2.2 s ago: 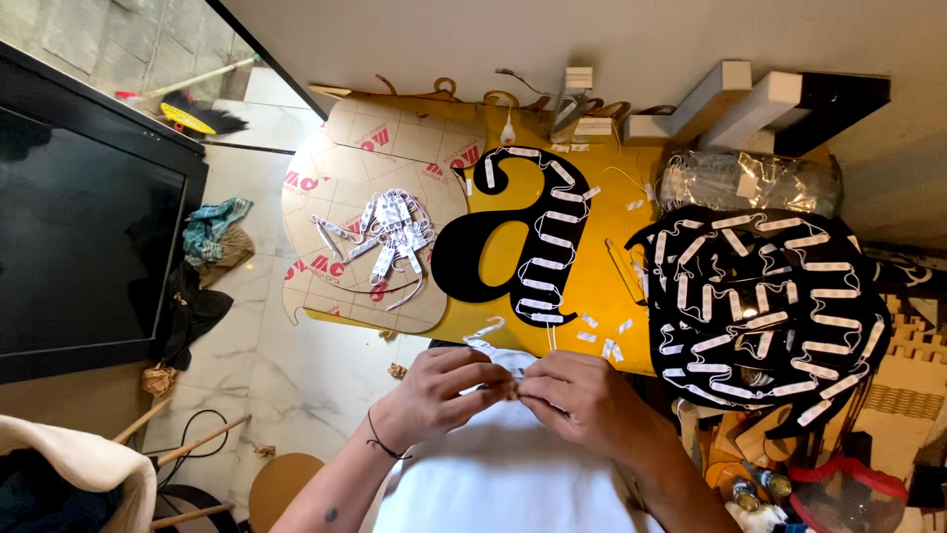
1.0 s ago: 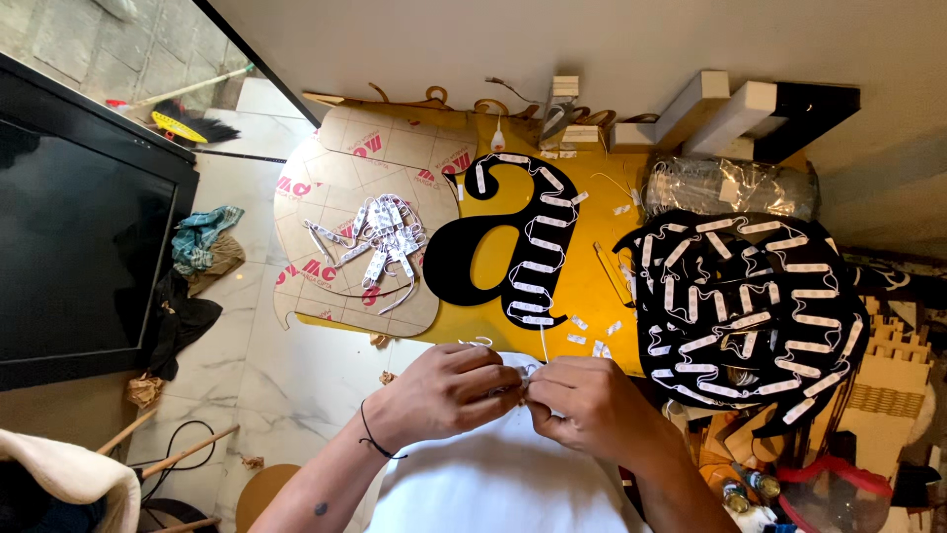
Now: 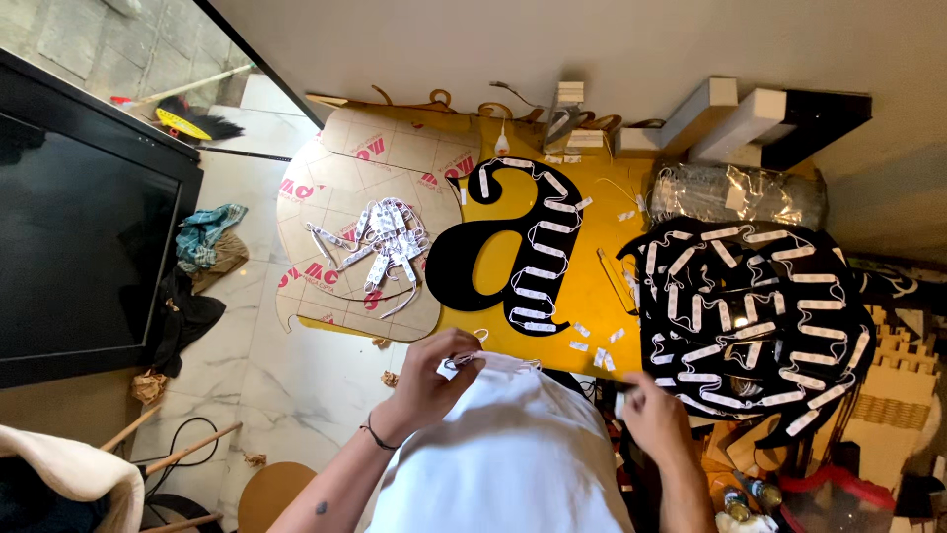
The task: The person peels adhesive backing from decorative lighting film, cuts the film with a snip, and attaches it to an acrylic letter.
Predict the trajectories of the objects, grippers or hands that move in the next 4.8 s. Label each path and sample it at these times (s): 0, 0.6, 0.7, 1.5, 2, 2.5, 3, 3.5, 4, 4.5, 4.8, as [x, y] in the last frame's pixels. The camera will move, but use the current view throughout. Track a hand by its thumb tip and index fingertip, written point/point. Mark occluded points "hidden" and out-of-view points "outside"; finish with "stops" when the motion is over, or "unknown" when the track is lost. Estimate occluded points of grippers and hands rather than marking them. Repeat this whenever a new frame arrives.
short white LED module strip: [466, 358] [493, 342] [488, 338] [465, 274] [472, 260] [472, 265] [472, 265] [469, 269] [471, 269] [473, 267] [481, 243]
left hand: [481, 358]/[478, 356] [486, 338]/[487, 334] [482, 333]/[483, 333] [471, 239]/[465, 251] [493, 219]/[473, 231] [498, 219]/[482, 233] [498, 213]/[483, 234] [499, 218]/[482, 235] [501, 219]/[486, 238] [502, 219]/[486, 237] [479, 230]/[479, 228]
right hand: [629, 408]/[624, 380] [500, 340]/[497, 343] [496, 329]/[493, 334] [522, 243]/[521, 237] [528, 228]/[532, 230] [531, 225]/[537, 228] [533, 223]/[538, 227] [532, 223]/[539, 227] [534, 221]/[542, 225] [521, 216]/[540, 220] [520, 218]/[544, 204]

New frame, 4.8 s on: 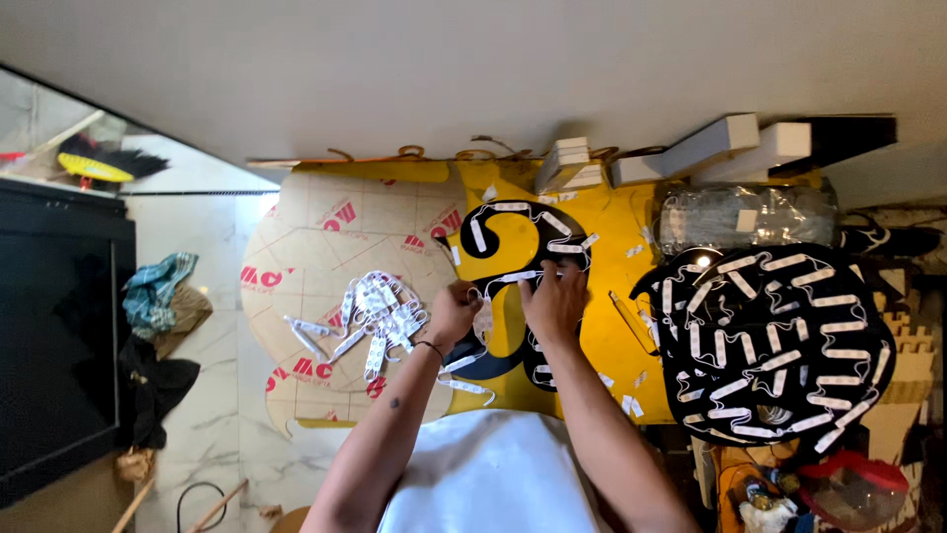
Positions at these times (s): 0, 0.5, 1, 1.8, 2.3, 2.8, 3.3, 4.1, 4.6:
short white LED module strip: [484, 314] [487, 325] [489, 326] [492, 321] [496, 318] [490, 329] [487, 327] [492, 331] [479, 335]
left hand: [478, 298]/[477, 293] [479, 311]/[476, 303] [473, 308]/[471, 297] [487, 312]/[496, 307] [489, 311]/[496, 304] [490, 323]/[499, 307] [484, 323]/[494, 307] [482, 338]/[492, 334] [474, 334]/[482, 327]
right hand: [522, 281]/[546, 263] [488, 315]/[488, 312] [486, 312]/[487, 309] [491, 315]/[491, 318] [495, 313]/[491, 315] [497, 319]/[497, 315] [498, 328]/[501, 325] [621, 471]/[626, 486] [488, 329]/[486, 321]

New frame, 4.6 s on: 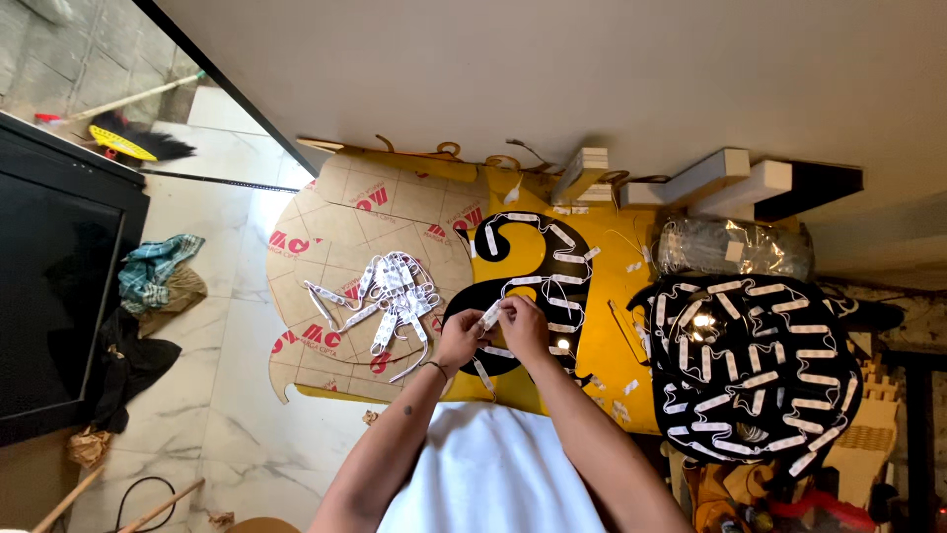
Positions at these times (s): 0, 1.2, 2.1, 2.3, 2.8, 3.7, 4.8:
short white LED module strip: [490, 321] [502, 317] [495, 325] [499, 330] [499, 332] [507, 336] [487, 347]
right hand: [501, 314]/[499, 306] [613, 448]/[607, 440] [510, 318]/[510, 314] [514, 318]/[514, 314] [513, 321]/[513, 318] [514, 322]/[512, 322] [518, 341]/[515, 336]

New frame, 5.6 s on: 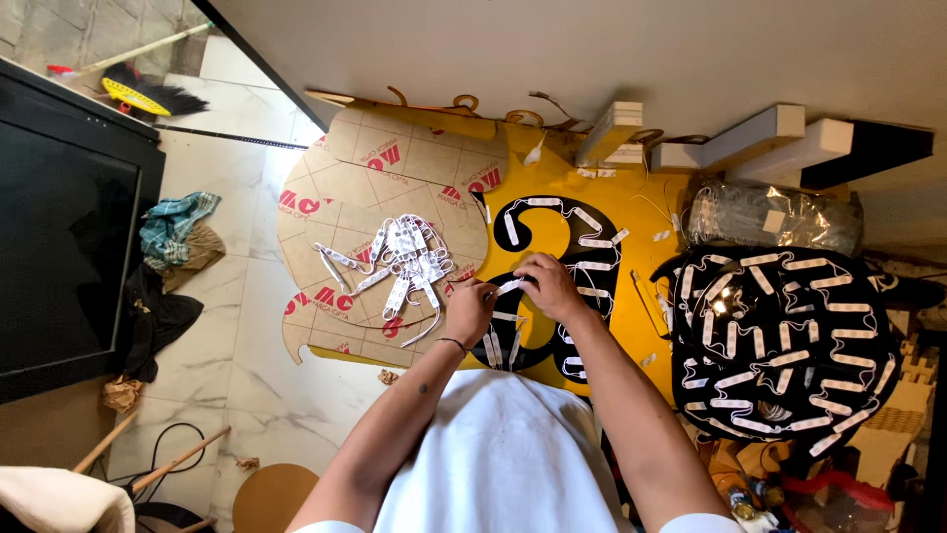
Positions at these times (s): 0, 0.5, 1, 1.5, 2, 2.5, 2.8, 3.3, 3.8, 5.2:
left hand: [494, 294]/[498, 288] [496, 290]/[501, 285] [497, 289]/[501, 285] [499, 290]/[500, 291] [493, 297]/[484, 274] [470, 314]/[473, 301] [473, 357]/[480, 330] [470, 340]/[476, 305] [475, 340]/[479, 310] [502, 361]/[499, 346]
right hand: [514, 282]/[514, 275] [545, 267]/[533, 254] [551, 277]/[544, 263] [524, 303]/[516, 280] [521, 305]/[518, 281] [507, 331]/[509, 319] [505, 326]/[506, 317] [504, 317]/[506, 328] [507, 303]/[508, 314] [516, 338]/[510, 333]

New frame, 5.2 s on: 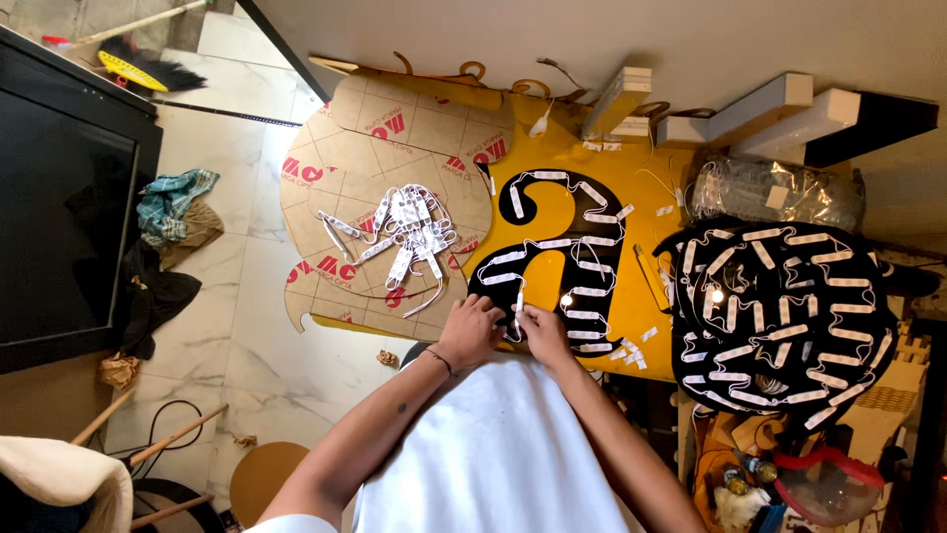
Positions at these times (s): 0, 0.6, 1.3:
short white LED module strip: [511, 289] [501, 298] [495, 300]
left hand: [503, 334]/[501, 319] [493, 320]/[488, 316] [481, 319]/[486, 318]
right hand: [518, 312]/[512, 308] [492, 304]/[491, 316] [506, 297]/[507, 299]

